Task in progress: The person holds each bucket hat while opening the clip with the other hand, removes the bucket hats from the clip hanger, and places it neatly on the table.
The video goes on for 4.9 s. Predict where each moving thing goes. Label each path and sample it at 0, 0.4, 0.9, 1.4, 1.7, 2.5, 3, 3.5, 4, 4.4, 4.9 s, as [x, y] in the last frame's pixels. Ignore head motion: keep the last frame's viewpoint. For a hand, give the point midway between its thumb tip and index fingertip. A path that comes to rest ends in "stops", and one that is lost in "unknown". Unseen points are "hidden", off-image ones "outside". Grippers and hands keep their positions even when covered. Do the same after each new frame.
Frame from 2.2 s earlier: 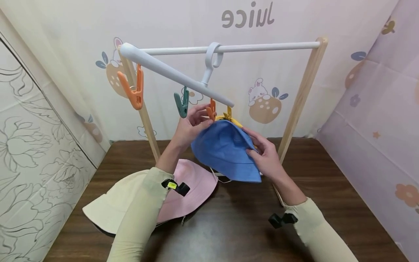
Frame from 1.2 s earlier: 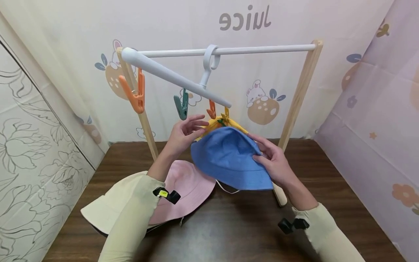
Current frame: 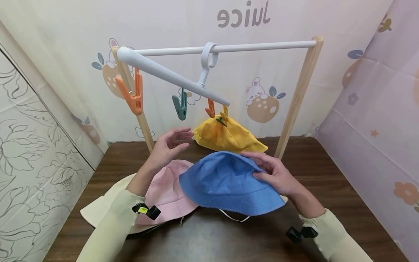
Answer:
blue bucket hat: [230, 183] [229, 189] [228, 193] [228, 195] [227, 193] stops
right hand: [254, 165] [252, 170] [251, 173] [249, 175] stops

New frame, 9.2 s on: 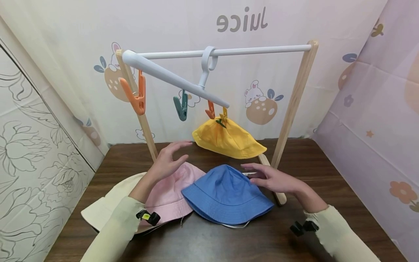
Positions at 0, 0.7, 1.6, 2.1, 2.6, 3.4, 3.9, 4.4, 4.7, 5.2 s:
left hand: [195, 150] [198, 151] [199, 147] [202, 143] [205, 140] [209, 136] [211, 134] [214, 130] [215, 128] [216, 125]
right hand: [252, 174] [252, 165] [253, 154] [254, 148] [252, 143] [253, 135] [250, 135] [250, 132] stops

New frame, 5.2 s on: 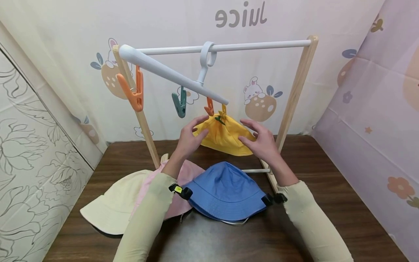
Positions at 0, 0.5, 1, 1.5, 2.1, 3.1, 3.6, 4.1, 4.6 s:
yellow bucket hat: [225, 135] [225, 136] [225, 137] [226, 138] [226, 140] [230, 144] stops
left hand: [215, 123] [215, 121] [217, 122] [218, 123] [218, 123] [219, 123] [222, 121] [225, 118] [227, 116]

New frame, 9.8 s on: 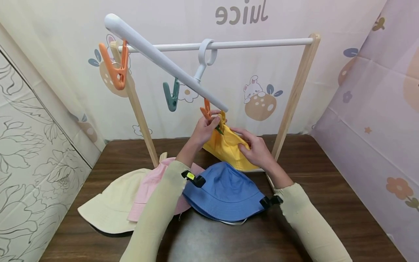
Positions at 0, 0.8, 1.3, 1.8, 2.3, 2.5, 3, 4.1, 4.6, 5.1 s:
white clip hanger with colored clips: [180, 74] [180, 73] [180, 73] [180, 73] [180, 73] [182, 76] [181, 76] [185, 79] stops

